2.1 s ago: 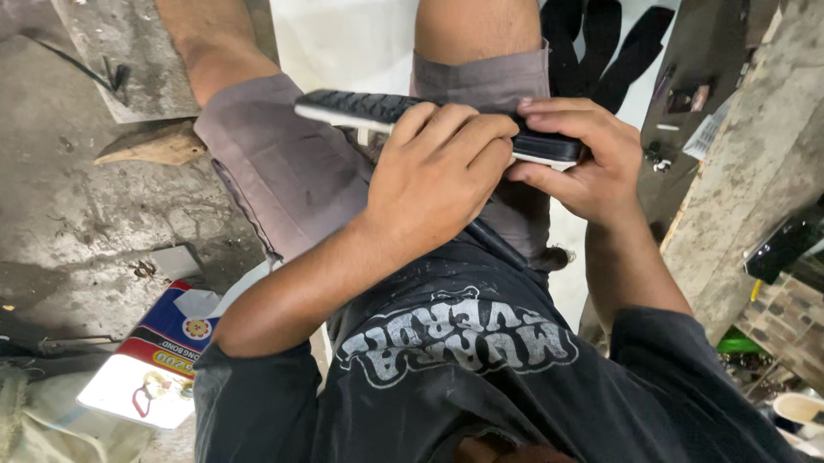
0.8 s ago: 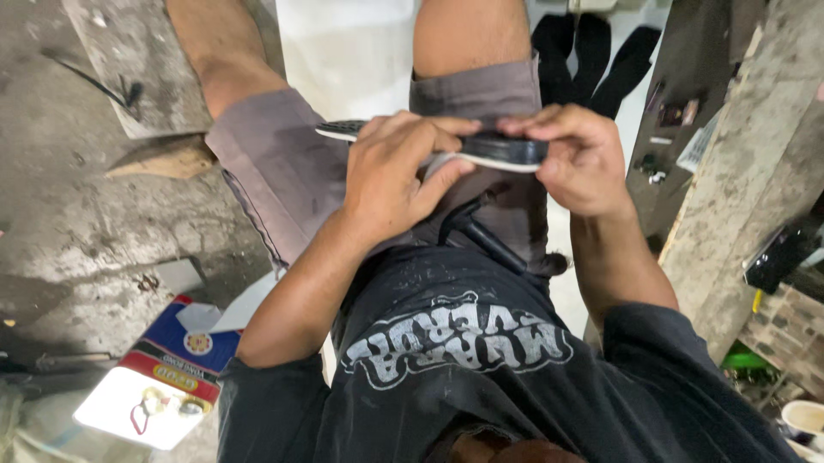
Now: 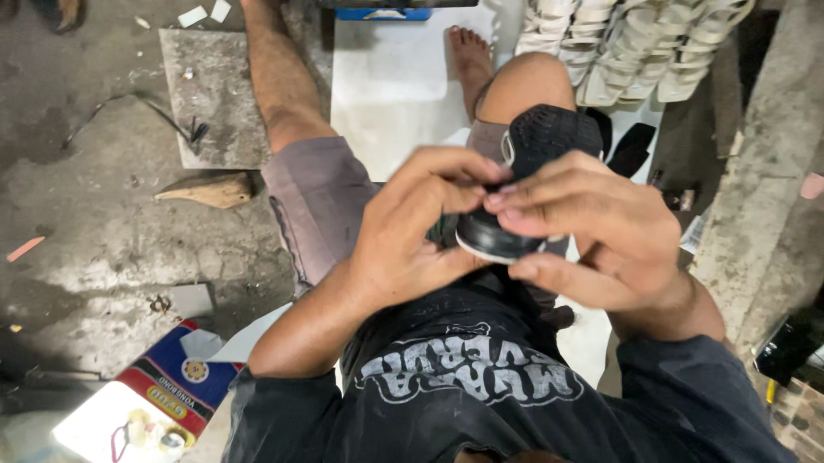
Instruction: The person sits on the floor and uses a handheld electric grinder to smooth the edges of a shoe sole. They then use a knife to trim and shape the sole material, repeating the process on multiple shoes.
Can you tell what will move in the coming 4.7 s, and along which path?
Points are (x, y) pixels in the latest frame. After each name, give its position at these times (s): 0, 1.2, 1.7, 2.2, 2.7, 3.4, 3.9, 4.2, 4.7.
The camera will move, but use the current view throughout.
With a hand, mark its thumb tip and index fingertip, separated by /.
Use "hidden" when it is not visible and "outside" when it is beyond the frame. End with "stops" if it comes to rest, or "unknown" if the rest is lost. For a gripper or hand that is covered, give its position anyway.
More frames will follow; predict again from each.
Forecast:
white strappy sandal with black sole: (525, 180) (506, 167) (481, 191) (475, 164) (485, 127) (444, 176) (432, 206) (417, 175) (413, 204)
black-handled hammer: (506, 272) (506, 272) (506, 272) (506, 272) (506, 272) (506, 272) (506, 272) (506, 272) (520, 253)
left hand: (509, 251)/(475, 207) (456, 213)/(458, 173) (446, 226)/(436, 176) (394, 190)/(409, 155) (457, 204)/(426, 162) (425, 197)/(433, 179) (415, 167)/(421, 163) (440, 202)/(373, 109) (427, 250)/(402, 152)
right hand: (510, 278)/(506, 215) (471, 199)/(480, 185) (499, 190)/(504, 173) (542, 141)/(539, 138) (477, 164)/(467, 149) (474, 217)/(467, 213) (460, 242)/(459, 239) (448, 264)/(454, 201) (509, 257)/(499, 220)

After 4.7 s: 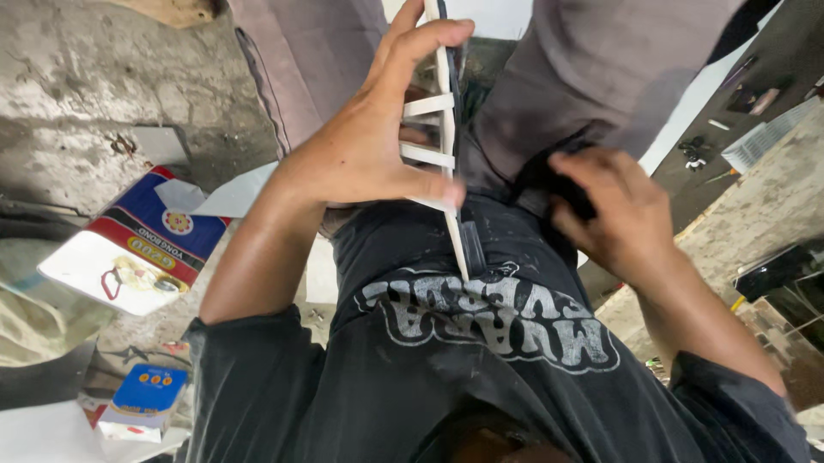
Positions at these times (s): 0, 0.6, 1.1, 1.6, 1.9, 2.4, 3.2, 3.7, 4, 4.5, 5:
white strappy sandal with black sole: (447, 129) (451, 151) (464, 152) (463, 155) (466, 153) (468, 160) (478, 166) (517, 130) (519, 128) (522, 143) (555, 162)
black-handled hammer: (566, 193) (550, 224) (554, 222) (560, 209) (565, 201) (579, 193) (620, 177) (752, 160) (741, 166) (804, 173) outside
left hand: (455, 194)/(443, 40) (448, 224)/(444, 49) (454, 236)/(463, 83) (465, 228)/(471, 106) (463, 209)/(470, 114) (452, 197)/(472, 129) (487, 188)/(480, 30) (522, 155)/outside (524, 162)/(551, 10) (545, 134)/(561, 82) (581, 170)/(606, 74)
right hand: (556, 204)/(559, 158) (509, 234)/(504, 212) (505, 241)/(499, 227) (499, 236)/(495, 224) (502, 226)/(498, 213) (507, 216)/(503, 202) (522, 193)/(522, 174) (587, 166)/(586, 139) (572, 181)/(571, 161) (611, 169)/(612, 138) (693, 180)/(689, 139)

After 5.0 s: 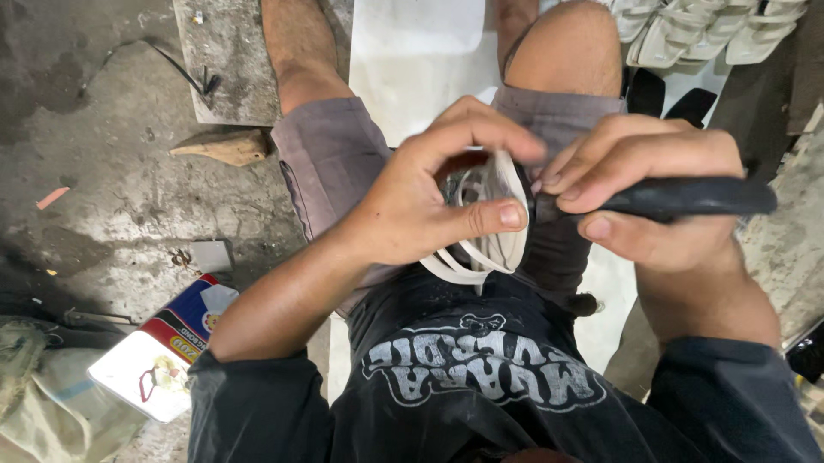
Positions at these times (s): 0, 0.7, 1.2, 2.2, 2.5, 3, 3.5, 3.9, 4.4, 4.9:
white strappy sandal with black sole: (496, 219) (445, 226) (441, 227) (455, 206) (462, 220) (470, 225) (472, 222) (477, 227) (481, 231) (484, 235)
black-handled hammer: (650, 198) (551, 280) (552, 272) (544, 290) (553, 281) (560, 283) (567, 281) (572, 277) (582, 273) (586, 257)
left hand: (512, 222)/(518, 162) (475, 289)/(502, 247) (482, 296)/(510, 245) (470, 260)/(437, 140) (476, 282)/(459, 166) (477, 289)/(476, 188) (476, 281)/(480, 197) (473, 275)/(486, 206) (478, 273)/(498, 212) (487, 285)/(506, 216)
right hand: (591, 223)/(581, 197) (513, 291)/(507, 280) (516, 291)/(508, 279) (498, 307)/(501, 269) (508, 285)/(507, 273) (512, 296)/(508, 281) (515, 288)/(514, 274) (523, 296)/(520, 283) (529, 295)/(523, 281) (532, 280)/(525, 269)

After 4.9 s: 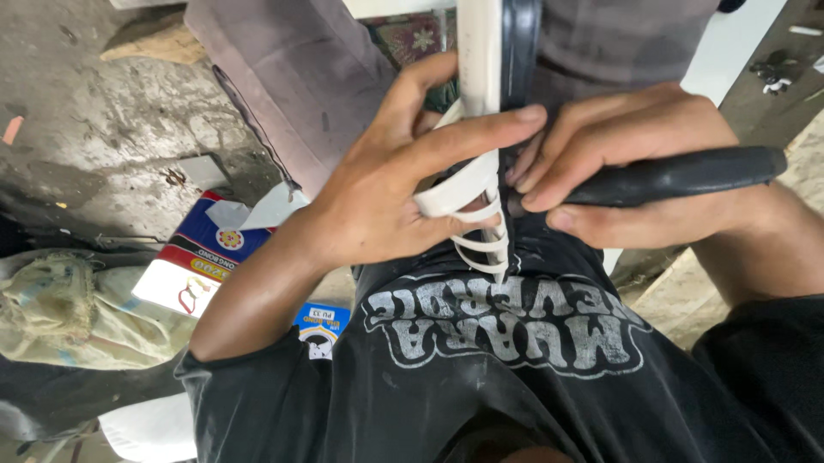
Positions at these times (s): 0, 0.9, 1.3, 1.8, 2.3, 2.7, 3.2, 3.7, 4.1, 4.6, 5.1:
white strappy sandal with black sole: (482, 161) (488, 175) (496, 175) (497, 193) (475, 144) (482, 148) (497, 148) (479, 128) (430, 74) outside outside
black-handled hammer: (650, 181) (659, 188) (671, 179) (670, 176) (644, 146) (637, 155) (667, 156) (589, 161) stops
left hand: (493, 229)/(512, 133) (486, 199)/(477, 54) (493, 191)/(490, 50) (498, 186)/(502, 70) (477, 172)/outside (486, 185)/outside (508, 174)/outside (481, 144)/outside (335, 8)/outside outside outside
right hand: (558, 220)/(548, 206) (545, 235)/(537, 216) (554, 211)/(549, 192) (571, 199)/(567, 179) (554, 179)/(538, 167) (552, 194)/(537, 182) (569, 195)/(551, 175) (573, 210)/(579, 150) (544, 168)/(531, 126) (680, 80)/(650, 32) outside

